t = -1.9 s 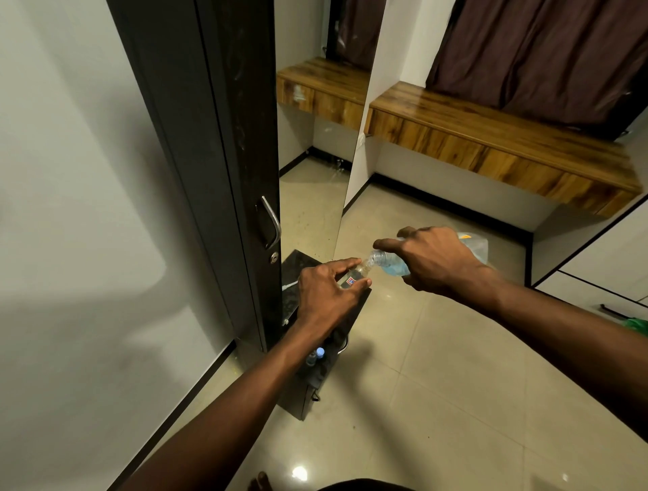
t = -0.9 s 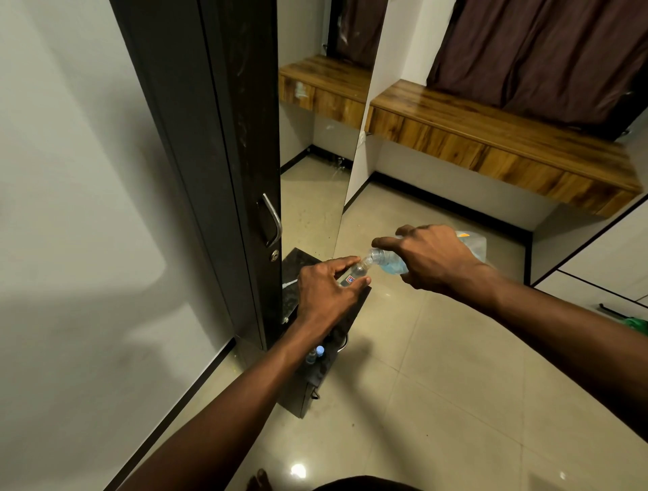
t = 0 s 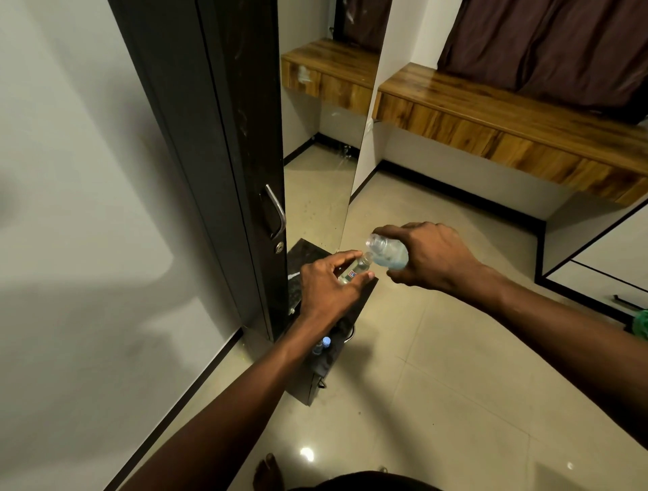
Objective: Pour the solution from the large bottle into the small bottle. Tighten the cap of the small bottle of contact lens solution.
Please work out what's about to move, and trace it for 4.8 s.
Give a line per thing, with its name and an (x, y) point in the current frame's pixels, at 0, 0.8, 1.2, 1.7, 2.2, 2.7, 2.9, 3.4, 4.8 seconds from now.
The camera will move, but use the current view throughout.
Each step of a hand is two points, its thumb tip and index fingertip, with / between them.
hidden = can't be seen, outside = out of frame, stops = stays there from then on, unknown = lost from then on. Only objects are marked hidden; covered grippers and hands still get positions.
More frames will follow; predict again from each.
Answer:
large clear bottle of blue solution: (393, 254) (386, 299) (384, 312) (380, 314) (358, 296) (334, 285) (327, 280) (328, 284) (324, 295)
small clear bottle: (353, 270) (300, 328) (303, 339) stops
left hand: (370, 274)/(357, 252) (305, 334)/(306, 322) (306, 341)/(303, 341) (310, 338)/(299, 333) (357, 315)/(347, 270) (345, 296)/(327, 266) (340, 291)/(318, 261) (331, 278)/(318, 259) (328, 352)/(313, 347)
right hand: (388, 270)/(376, 230) (366, 297)/(381, 260) (363, 311)/(377, 275) (360, 315)/(374, 278) (349, 305)/(350, 268) (351, 294)/(339, 254) (350, 276)/(345, 258) (325, 291)/(328, 269) (340, 339)/(333, 333)

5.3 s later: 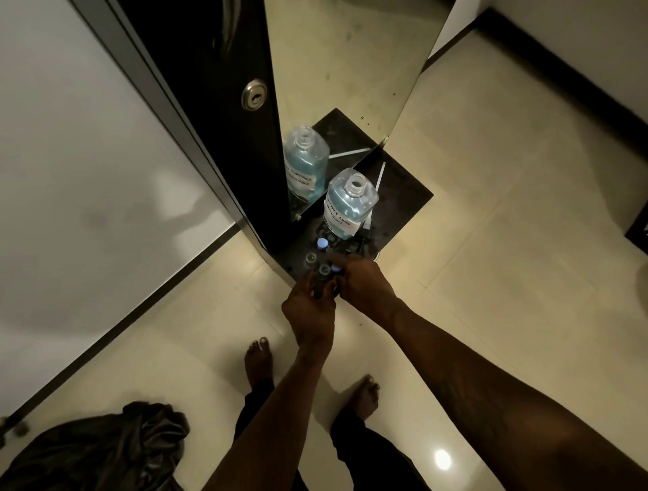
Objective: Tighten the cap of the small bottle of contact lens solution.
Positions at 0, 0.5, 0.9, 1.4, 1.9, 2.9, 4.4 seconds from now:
small clear bottle: (322, 275) (328, 280) (344, 283) (381, 289) (385, 278) (345, 288) (325, 279)
small blue cap: (335, 268) (353, 269) (377, 270) (424, 277) (423, 265) (353, 282) (328, 270)
left hand: (335, 281)/(320, 271) (335, 283)/(325, 272) (358, 291)/(349, 282) (392, 296)/(389, 276) (397, 288)/(386, 268) (342, 295)/(336, 284) (311, 266)/(305, 258)
right hand: (337, 277)/(329, 272) (349, 284)/(335, 279) (384, 277)/(372, 256) (397, 272)/(440, 293) (387, 264)/(433, 273) (357, 291)/(347, 288) (314, 244)/(314, 244)

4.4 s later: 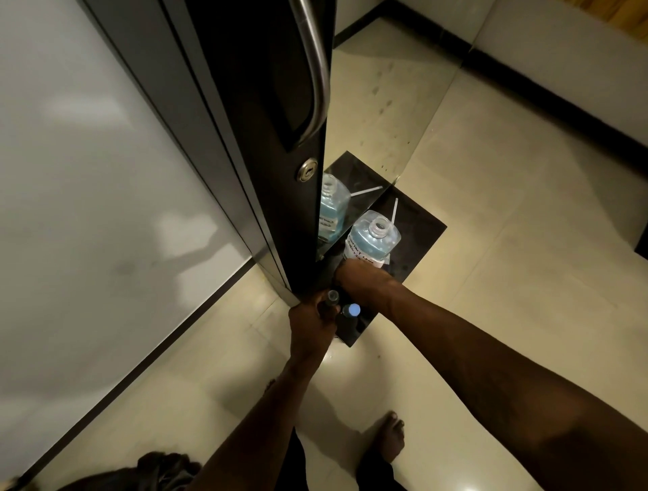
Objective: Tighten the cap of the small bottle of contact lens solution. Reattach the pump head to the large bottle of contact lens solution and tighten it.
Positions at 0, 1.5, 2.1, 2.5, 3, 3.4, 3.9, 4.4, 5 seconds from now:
small clear bottle: (331, 301) (365, 283) (369, 272) (354, 272) (337, 292) (337, 302) (342, 307) stops
small blue cap: hidden (381, 269) (373, 265) (367, 263) (344, 284) (341, 296) (345, 300) stops
left hand: (337, 305)/(330, 297) (374, 293)/(374, 271) (378, 287)/(374, 271) (354, 287)/(352, 270) (344, 300)/(333, 298) (346, 299)/(347, 284) (338, 291)/(334, 290) (407, 260)/(357, 219) (401, 253)/(367, 225)
right hand: (337, 282)/(337, 282) (399, 268)/(365, 259) (366, 257)/(381, 245) (354, 272)/(356, 256) (347, 299)/(352, 295) (369, 298)/(355, 290) (400, 295)/(382, 286) (420, 302)/(387, 267) (386, 276)/(383, 271)

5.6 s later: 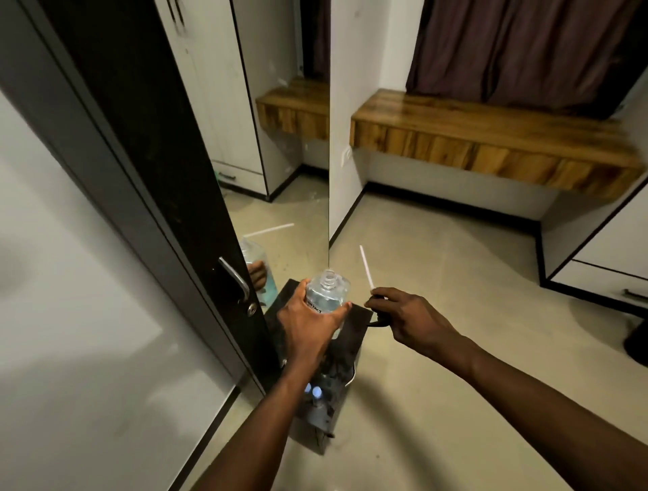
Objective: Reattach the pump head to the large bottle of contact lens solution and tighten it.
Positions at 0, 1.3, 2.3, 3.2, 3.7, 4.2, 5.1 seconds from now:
large clear bottle of blue solution: (326, 297) (359, 306) (368, 312) (372, 306) (369, 309) (365, 305) (352, 303)
black pump head with white tube: (378, 304) (455, 184) (380, 248) (383, 241) (379, 245) (375, 241) (362, 252)
left hand: (352, 301)/(318, 285) (384, 306)/(346, 285) (401, 292)/(355, 268) (403, 290)/(361, 265) (401, 291)/(356, 266) (397, 285)/(353, 263) (385, 292)/(345, 270)
right hand: (398, 317)/(369, 305) (432, 190)/(437, 177) (358, 263)/(382, 248) (364, 262)/(376, 189) (363, 270)/(357, 203) (359, 271)/(357, 200) (352, 278)/(345, 217)

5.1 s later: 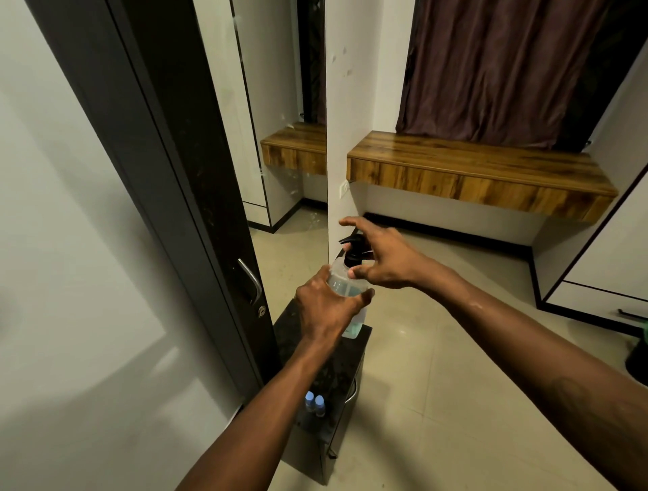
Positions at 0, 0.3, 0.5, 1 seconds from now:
large clear bottle of blue solution: (347, 294) (337, 292) (330, 301) (323, 352)
black pump head with white tube: (354, 251) (345, 257) (336, 269) (323, 323)
left hand: (375, 287)/(341, 272) (363, 292)/(334, 279) (358, 303)/(321, 287) (329, 345)/(317, 332)
right hand: (347, 276)/(341, 227) (335, 278)/(335, 241) (328, 291)/(325, 256) (319, 344)/(312, 317)

